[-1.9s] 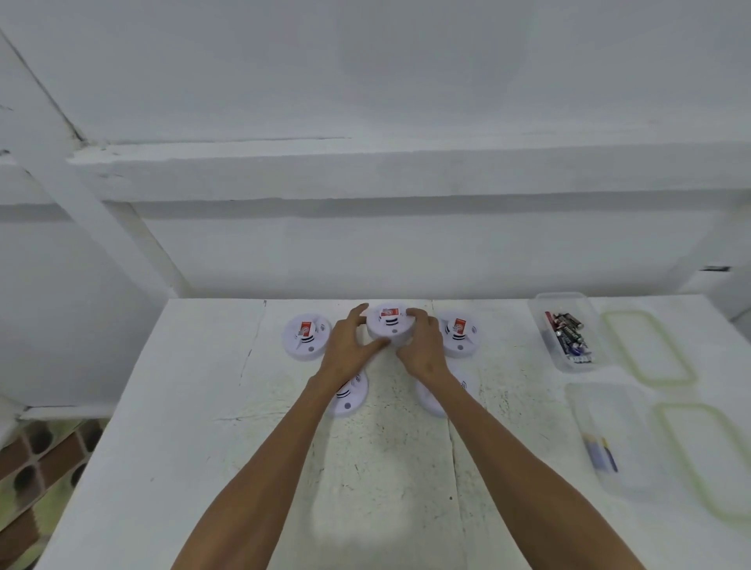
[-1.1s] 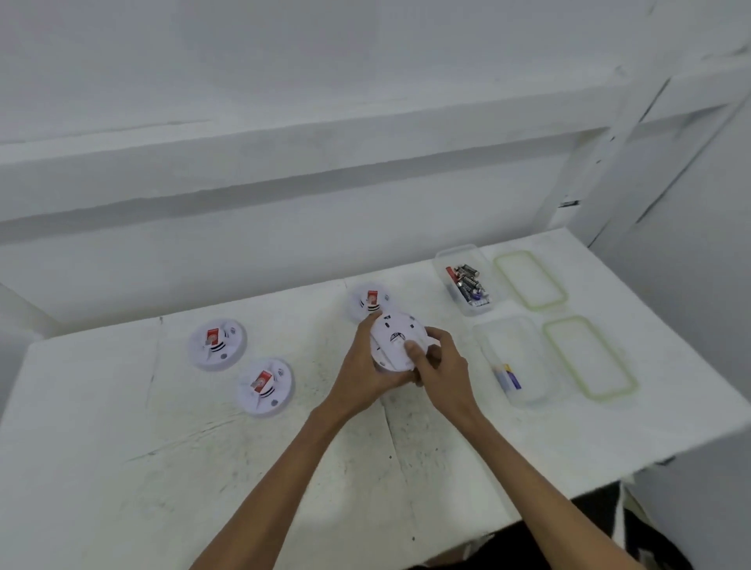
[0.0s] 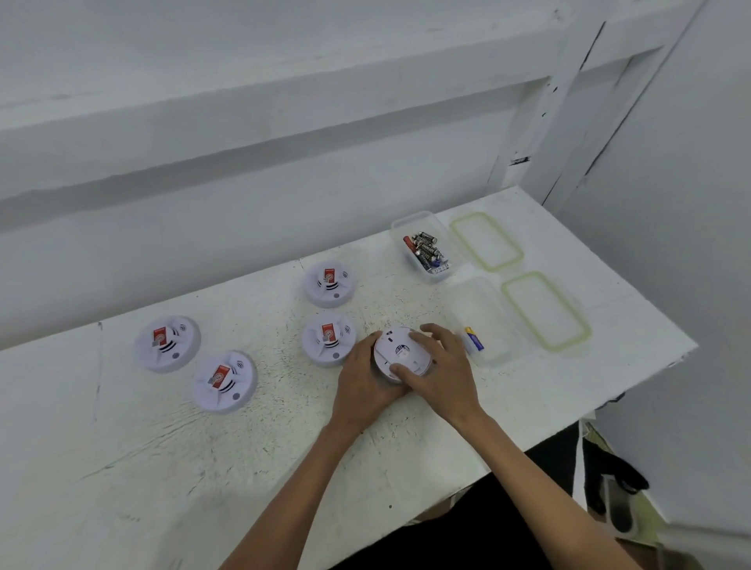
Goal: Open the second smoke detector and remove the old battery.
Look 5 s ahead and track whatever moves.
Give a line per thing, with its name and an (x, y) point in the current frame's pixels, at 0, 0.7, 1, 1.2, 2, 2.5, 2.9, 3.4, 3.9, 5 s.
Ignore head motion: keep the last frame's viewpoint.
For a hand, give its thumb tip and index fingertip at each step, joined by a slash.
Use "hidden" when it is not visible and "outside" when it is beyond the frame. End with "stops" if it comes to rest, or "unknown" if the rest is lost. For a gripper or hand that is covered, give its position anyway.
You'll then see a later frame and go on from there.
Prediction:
white detector back cover plate: (402, 351) (397, 352) (394, 348) (400, 341) (417, 336) (428, 340) (427, 342) (419, 348) stops
left hand: (414, 383)/(386, 333) (414, 381)/(389, 330) (411, 379)/(374, 330) (413, 375)/(374, 326) (399, 387)/(367, 335) (408, 384)/(372, 330) (407, 381)/(366, 321) (409, 378)/(368, 319) (408, 379)/(366, 320) (410, 379)/(373, 336)
right hand: (393, 368)/(410, 335) (394, 368)/(409, 333) (393, 363)/(409, 329) (399, 352)/(418, 326) (427, 347)/(427, 345) (426, 352)/(436, 344) (419, 353)/(430, 342) (393, 361)/(404, 338) (418, 336)/(413, 342) (410, 345)/(411, 337)

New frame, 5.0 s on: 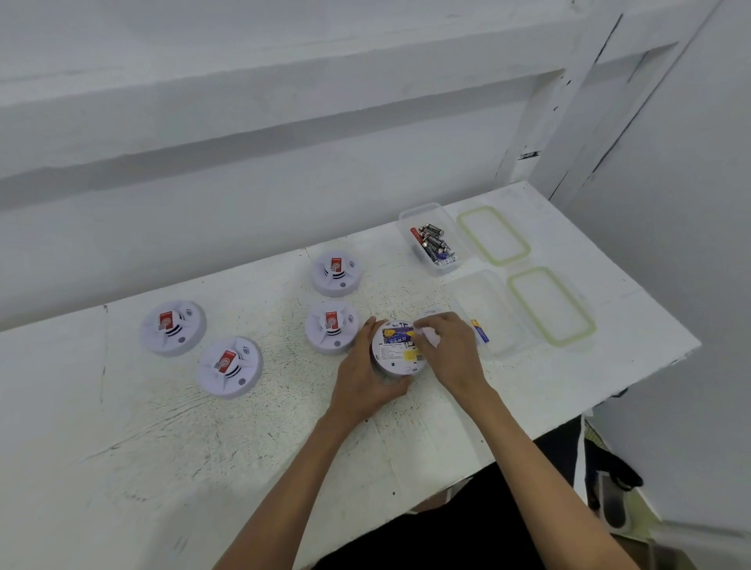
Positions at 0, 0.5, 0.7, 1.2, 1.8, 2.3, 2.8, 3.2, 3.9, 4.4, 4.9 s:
blue and yellow battery: (399, 338) (404, 334) (439, 313) (484, 328) hidden hidden hidden hidden hidden (485, 328) (485, 328)
blue and yellow battery: (397, 331) (393, 332) (399, 332) (400, 332) (401, 333) (396, 336) hidden hidden (425, 292) (490, 297) (491, 325)
left hand: (415, 368)/(379, 325) (415, 375)/(389, 324) (411, 376)/(389, 319) (413, 377)/(394, 320) (417, 376)/(393, 319) (414, 380)/(386, 326) (416, 375)/(375, 325) (413, 383)/(392, 331) (414, 382)/(388, 324) (414, 383)/(387, 324) (414, 380)/(394, 324)
right hand: (416, 335)/(417, 328) (415, 330)/(417, 326) (448, 302)/(448, 298) (489, 314)/(485, 312) (418, 321)/(406, 315) (392, 328)/(376, 322) (393, 333)/(381, 328) (383, 338)/(375, 329) (420, 296)/(419, 288) (490, 298)/(494, 293) (503, 322)/(504, 326)

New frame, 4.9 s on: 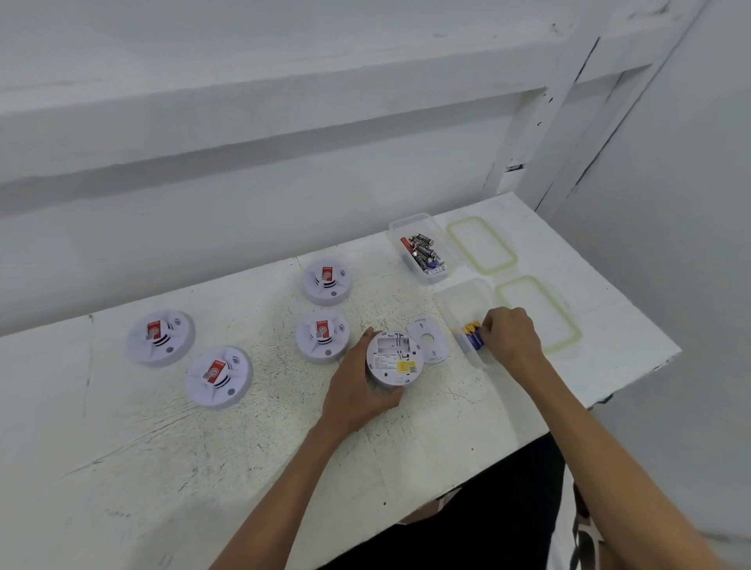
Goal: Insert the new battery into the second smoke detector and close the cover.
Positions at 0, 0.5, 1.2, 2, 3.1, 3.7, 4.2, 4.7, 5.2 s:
black and silver battery: hidden hidden hidden (438, 256) (395, 344) stops
right hand: (492, 329)/(493, 333) (472, 285)/(471, 295) (429, 254)/(415, 244) (432, 257)/(432, 243) (411, 326)/(417, 323) (397, 350)/(404, 344) (422, 309)/(416, 303) (438, 259)/(429, 245) (433, 253)/(431, 245)

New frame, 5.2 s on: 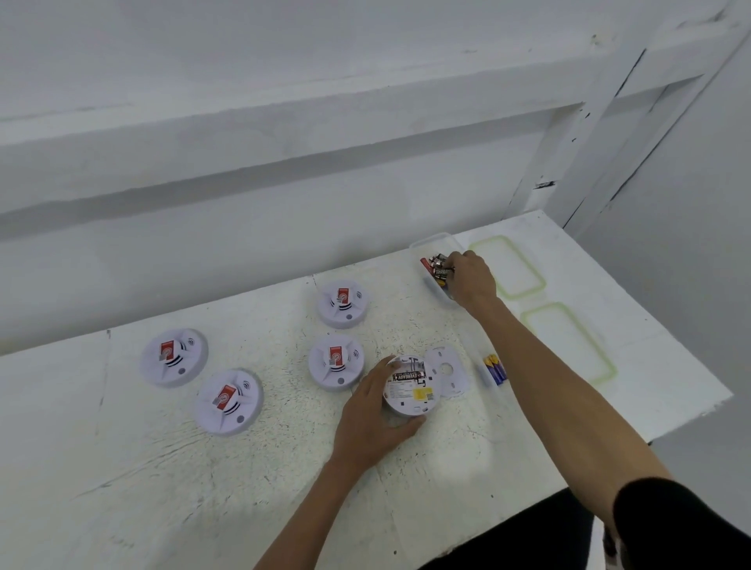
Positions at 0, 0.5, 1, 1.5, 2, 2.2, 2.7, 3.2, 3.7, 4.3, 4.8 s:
white detector back cover plate: (447, 371) (447, 371) (447, 371) (447, 371) (447, 371) (445, 371) (441, 370) (445, 385) (419, 390) (411, 394) (412, 396)
black and silver battery: hidden (451, 264) (412, 336) (413, 369) (410, 368) (405, 370) (404, 364) (406, 366) (399, 367) hidden hidden
left hand: (426, 415)/(398, 361) (426, 415)/(396, 361) (425, 413)/(398, 361) (426, 418)/(393, 362) (427, 413)/(385, 354) (426, 414)/(389, 353) (412, 411)/(382, 357) (416, 414)/(377, 357) (411, 409)/(390, 354) (424, 420)/(385, 355) (423, 419)/(379, 358)
right hand: (455, 277)/(453, 267) (448, 267)/(457, 256) (418, 328)/(420, 323) (390, 368)/(388, 360) (390, 369)/(405, 347) (399, 365)/(414, 347) (441, 387)/(443, 369) (434, 397)/(453, 371) (411, 397)/(438, 357) (409, 404)/(426, 359) (414, 404)/(429, 358)

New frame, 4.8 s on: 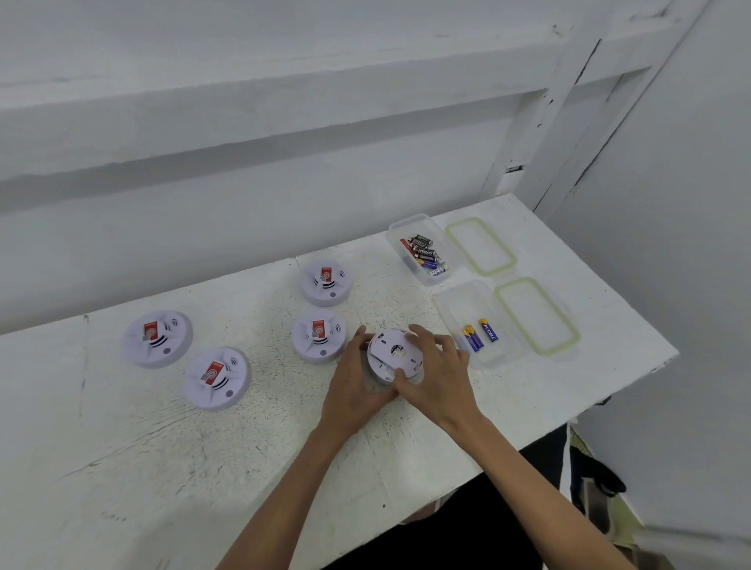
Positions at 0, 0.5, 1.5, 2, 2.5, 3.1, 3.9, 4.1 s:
left hand: (407, 383)/(364, 331) (404, 384)/(366, 332) (406, 386)/(368, 335) (408, 386)/(370, 335) (380, 362)/(379, 338) (402, 372)/(380, 335) (400, 364)/(379, 326) (402, 364)/(380, 325)
right hand: (398, 369)/(411, 326) (394, 374)/(411, 324) (396, 373)/(415, 334) (398, 371)/(413, 337) (415, 351)/(419, 334) (421, 341)/(413, 341) stops

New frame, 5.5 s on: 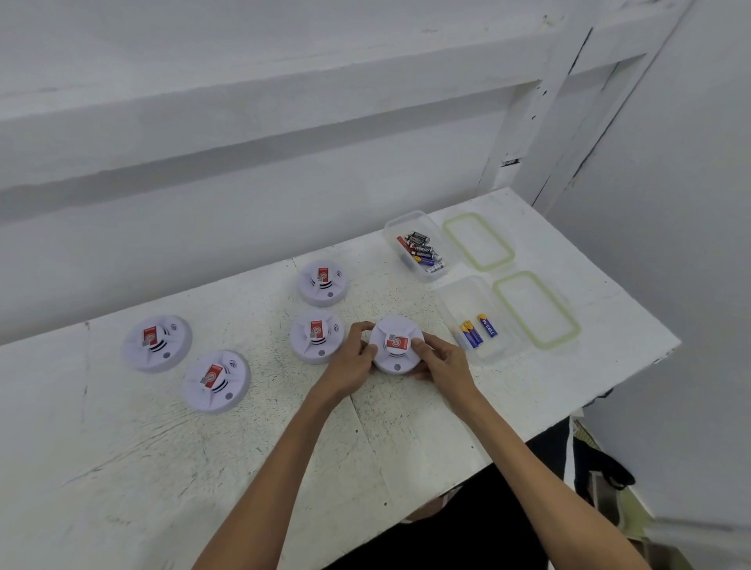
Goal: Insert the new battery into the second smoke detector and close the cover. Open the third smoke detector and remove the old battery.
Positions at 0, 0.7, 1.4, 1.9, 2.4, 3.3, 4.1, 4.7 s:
round white smoke detector: (397, 344) (396, 345) (396, 346) (396, 345) (397, 345) (315, 292) (252, 305) (250, 305)
left hand: (372, 343)/(374, 326) (373, 344)/(376, 328) (373, 343)/(375, 327) (373, 343)/(375, 327) (373, 343)/(376, 327) (289, 294)/(285, 283) (227, 319)/(234, 308) (300, 295)/(302, 282)
right hand: (414, 340)/(410, 333) (414, 341)/(411, 335) (415, 341)/(411, 334) (414, 342)/(410, 335) (415, 342)/(411, 335) (334, 284)/(348, 284) (283, 302)/(281, 306) (338, 292)/(347, 276)

